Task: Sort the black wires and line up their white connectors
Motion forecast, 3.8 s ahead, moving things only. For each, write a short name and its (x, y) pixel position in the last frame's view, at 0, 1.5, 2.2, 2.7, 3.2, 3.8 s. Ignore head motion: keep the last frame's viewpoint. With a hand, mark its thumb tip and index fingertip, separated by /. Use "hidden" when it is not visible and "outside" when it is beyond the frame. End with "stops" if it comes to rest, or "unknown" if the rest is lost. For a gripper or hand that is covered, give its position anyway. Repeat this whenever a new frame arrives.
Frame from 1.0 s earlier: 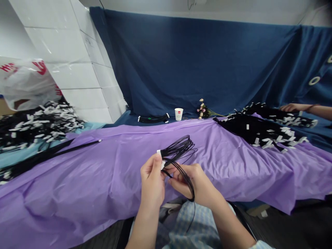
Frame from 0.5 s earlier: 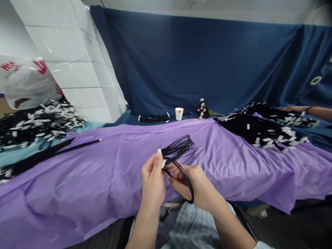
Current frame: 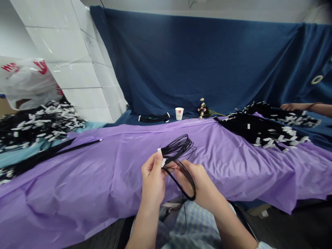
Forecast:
black wire harness with white connectors: (176, 154) (179, 158) (184, 162) (184, 162) (179, 162) (192, 157)
left hand: (161, 151)/(165, 158) (163, 153)/(165, 158) (172, 157)/(175, 167) (173, 158)/(177, 163) (171, 155)/(176, 162) (189, 168)/(184, 163)
right hand: (176, 174)/(176, 177) (214, 161)/(218, 156) (191, 171)/(189, 177) (188, 172)/(185, 173) (184, 170)/(179, 172) (202, 144)/(197, 150)

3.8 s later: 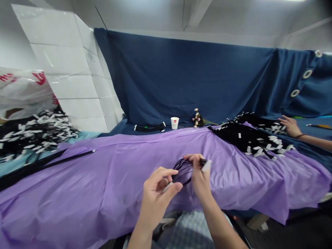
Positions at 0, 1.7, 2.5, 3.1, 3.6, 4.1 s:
black wire harness with white connectors: (185, 168) (247, 131) hidden hidden hidden hidden
bundle of black wires with white connectors: (32, 168) (23, 170) outside outside outside (28, 91)
left hand: (182, 180)/(178, 175) (54, 162)/(45, 163) unknown
right hand: (195, 155)/(191, 161) (241, 127)/(249, 128) (182, 147)/(179, 145) (183, 147)/(182, 145) (182, 148)/(182, 146) (179, 146)/(179, 143)

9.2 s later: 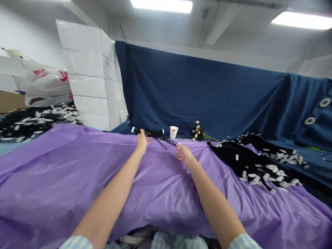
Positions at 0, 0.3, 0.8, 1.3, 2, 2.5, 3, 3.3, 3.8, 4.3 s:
black wire harness with white connectors: (153, 138) (156, 137) (157, 139) (161, 146) (162, 152) (162, 153) (162, 152) (164, 153) stops
left hand: (142, 129)/(146, 129) (142, 128)/(146, 128) (143, 127)/(150, 126) (156, 131)/(161, 133) (158, 136)/(161, 138) unknown

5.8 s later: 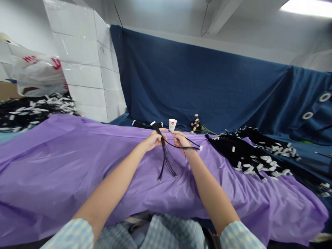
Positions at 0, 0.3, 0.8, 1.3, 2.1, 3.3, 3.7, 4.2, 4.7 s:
black wire harness with white connectors: (164, 146) (165, 146) (165, 146) (155, 147) (165, 149) (164, 154) (168, 156) stops
left hand: (161, 141)/(168, 131) (164, 137)/(167, 129) (165, 136)/(164, 133) (162, 128)/(163, 133) (167, 132)/(171, 135) (168, 131)/(169, 138) (167, 136)/(171, 140) (167, 135)/(168, 138) (167, 134)/(169, 136)
right hand: (173, 131)/(170, 133) (170, 134)/(169, 137) (180, 126)/(176, 135) (193, 122)/(190, 128) (201, 125)/(191, 124) (180, 129)/(179, 130) (186, 127)/(184, 126) (172, 134)/(171, 135) (173, 134)/(173, 134)

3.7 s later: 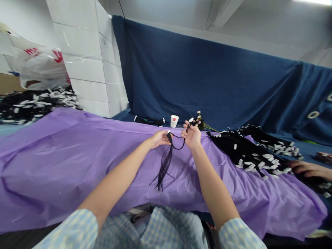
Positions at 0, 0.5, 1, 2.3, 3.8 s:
black wire harness with white connectors: (170, 151) (170, 152) (170, 152) (170, 144) (169, 154)
left hand: (169, 131)/(173, 136) (169, 130)/(170, 134) (169, 129)/(171, 132) (158, 121)/(161, 125) (167, 133)/(169, 135)
right hand: (189, 123)/(186, 122) (174, 129)/(173, 130) (175, 130)/(174, 130) (175, 127)/(175, 128) (171, 130)/(171, 132)

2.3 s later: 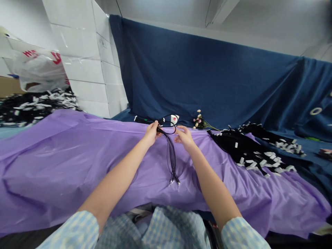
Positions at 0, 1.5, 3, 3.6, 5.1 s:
black wire harness with white connectors: (170, 144) (169, 153) stops
left hand: (158, 120)/(161, 125) (167, 132)/(169, 135) (162, 128)/(161, 131) (163, 127)/(160, 132) (167, 128)/(170, 132)
right hand: (175, 127)/(175, 127) (171, 129)/(171, 132) (172, 135)/(172, 137) (186, 125)/(183, 124) (187, 123)/(188, 120)

